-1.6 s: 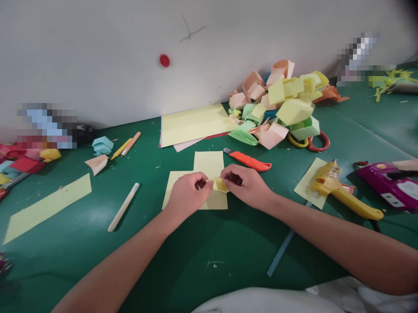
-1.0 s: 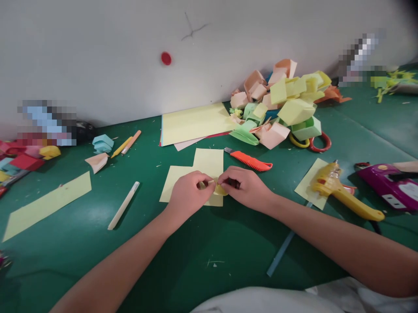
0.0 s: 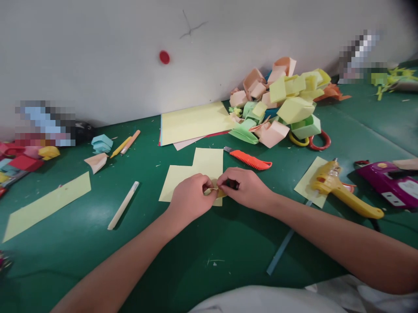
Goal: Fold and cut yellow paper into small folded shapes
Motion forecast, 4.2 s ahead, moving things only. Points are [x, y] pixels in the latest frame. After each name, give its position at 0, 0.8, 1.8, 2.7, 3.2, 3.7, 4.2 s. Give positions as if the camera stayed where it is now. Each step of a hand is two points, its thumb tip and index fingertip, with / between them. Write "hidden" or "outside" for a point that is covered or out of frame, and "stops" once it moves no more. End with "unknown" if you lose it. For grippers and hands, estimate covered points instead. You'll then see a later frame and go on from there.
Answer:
small folded yellow paper box: [217, 190] [218, 188] [215, 186] [221, 184] [222, 183] [217, 185] [216, 185]
left hand: [215, 190]/[209, 193] [213, 182]/[213, 189] [213, 188]/[218, 176] [219, 189]/[212, 196] [218, 189]/[217, 191] [219, 189]/[211, 189] [219, 186]/[209, 194]
right hand: [224, 186]/[219, 188] [223, 186]/[218, 187] [223, 191]/[221, 184] [227, 184]/[234, 185] [228, 183]/[234, 184] [224, 188]/[224, 188] [224, 191]/[217, 186]

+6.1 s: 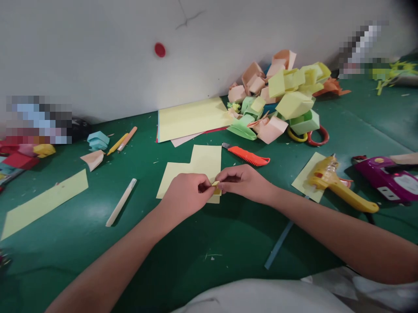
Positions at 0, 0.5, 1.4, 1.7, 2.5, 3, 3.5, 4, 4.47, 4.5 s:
left hand: [214, 187]/[207, 197] [215, 184]/[208, 192] [216, 185]/[208, 189] [215, 186]/[208, 189] [213, 186]/[204, 193] [215, 184]/[213, 188] [216, 184]/[213, 182] [217, 192]/[223, 177] [220, 192]/[221, 188] [220, 192]/[221, 189]
right hand: [217, 188]/[214, 187] [220, 188]/[213, 184] [218, 187]/[214, 186] [218, 186]/[214, 186] [216, 195]/[212, 184] [215, 184]/[218, 183] [216, 183]/[218, 180] [218, 186]/[217, 180] [218, 188]/[214, 159] [218, 188]/[214, 159]

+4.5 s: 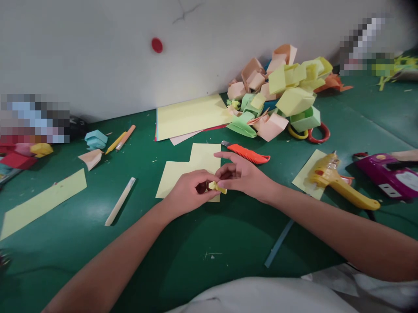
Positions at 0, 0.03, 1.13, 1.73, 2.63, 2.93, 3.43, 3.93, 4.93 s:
small folded yellow paper box: [217, 187] [217, 187] [216, 183] [216, 177] [216, 181] [218, 185] [222, 184] [222, 185] [217, 177]
left hand: [219, 191]/[221, 186] [219, 191]/[220, 187] [216, 187]/[220, 179] [219, 180]/[214, 176] [210, 179]/[211, 180] [211, 182]/[210, 186] [215, 182]/[216, 184] [216, 181]/[215, 184] [212, 183]/[217, 181]
right hand: [218, 186]/[213, 157] [217, 187]/[213, 157] [218, 185]/[213, 163] [216, 178]/[216, 164] [216, 182]/[214, 168] [217, 184]/[212, 170] [220, 182]/[213, 167] [220, 183]/[213, 168] [218, 181]/[215, 174]

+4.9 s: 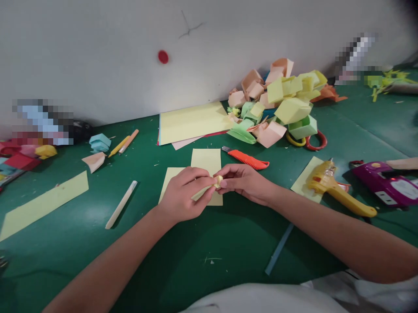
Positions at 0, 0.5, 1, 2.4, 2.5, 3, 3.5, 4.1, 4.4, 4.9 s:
small folded yellow paper box: [218, 182] [219, 185] [220, 190] [221, 195] [221, 195] [220, 198] [220, 199] [219, 187] [222, 190] [217, 192]
left hand: [213, 187]/[218, 185] [215, 187]/[220, 183] [218, 192]/[222, 189] [218, 192]/[216, 197] [218, 191]/[213, 198] [213, 192]/[212, 199] [216, 193]/[221, 195] [213, 190]/[224, 175] [216, 198]/[227, 180] [211, 190]/[216, 193]
right hand: [219, 185]/[216, 178] [220, 192]/[213, 180] [221, 199]/[211, 182] [222, 202]/[210, 186] [221, 201]/[210, 186] [222, 203]/[210, 187] [222, 204]/[210, 186] [223, 186]/[210, 182] [224, 185]/[206, 182] [217, 194]/[204, 181]

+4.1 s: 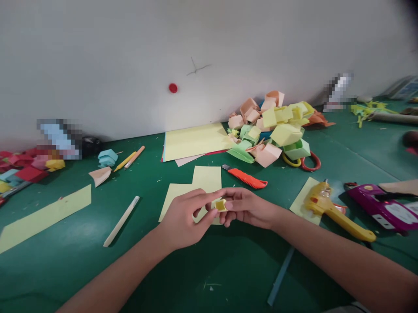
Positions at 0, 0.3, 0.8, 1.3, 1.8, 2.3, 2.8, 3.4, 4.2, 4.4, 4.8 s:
small folded yellow paper box: [221, 205] [224, 209] [218, 210] [216, 202] [215, 200] [216, 199] [216, 199] [186, 173] [162, 173] stops
left hand: [215, 208]/[225, 193] [217, 217]/[228, 198] [213, 208]/[218, 212] [214, 207]/[211, 211] [212, 206]/[215, 196] [214, 205]/[214, 195] [212, 204]/[214, 195] [185, 178]/[181, 173] [160, 177]/[158, 171] [159, 175]/[157, 168] [164, 177]/[166, 175]
right hand: [225, 205]/[213, 200] [225, 204]/[208, 199] [219, 212]/[206, 199] [221, 201]/[212, 197] [219, 207]/[210, 197] [217, 205]/[215, 196] [218, 206]/[216, 196] [218, 204]/[215, 191] [218, 221]/[210, 212] stops

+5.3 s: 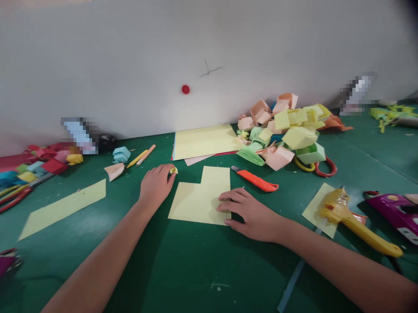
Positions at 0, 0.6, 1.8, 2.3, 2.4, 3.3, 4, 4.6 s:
L-shaped yellow paper sheet: [206, 197] [206, 197] [203, 214] [206, 228] stops
left hand: [173, 173]/[174, 168] [173, 173]/[175, 169] [184, 205]/[184, 195] [185, 220]/[182, 211] [184, 222]/[181, 215] [183, 221]/[181, 214] [183, 219]/[185, 211] [215, 228]/[225, 210]
right hand: [226, 221]/[217, 212] [225, 223]/[216, 212] [227, 231]/[224, 234] [230, 206]/[226, 189] [229, 209]/[224, 190] [219, 171]/[219, 174] [225, 184]/[227, 190] [218, 215]/[222, 224]

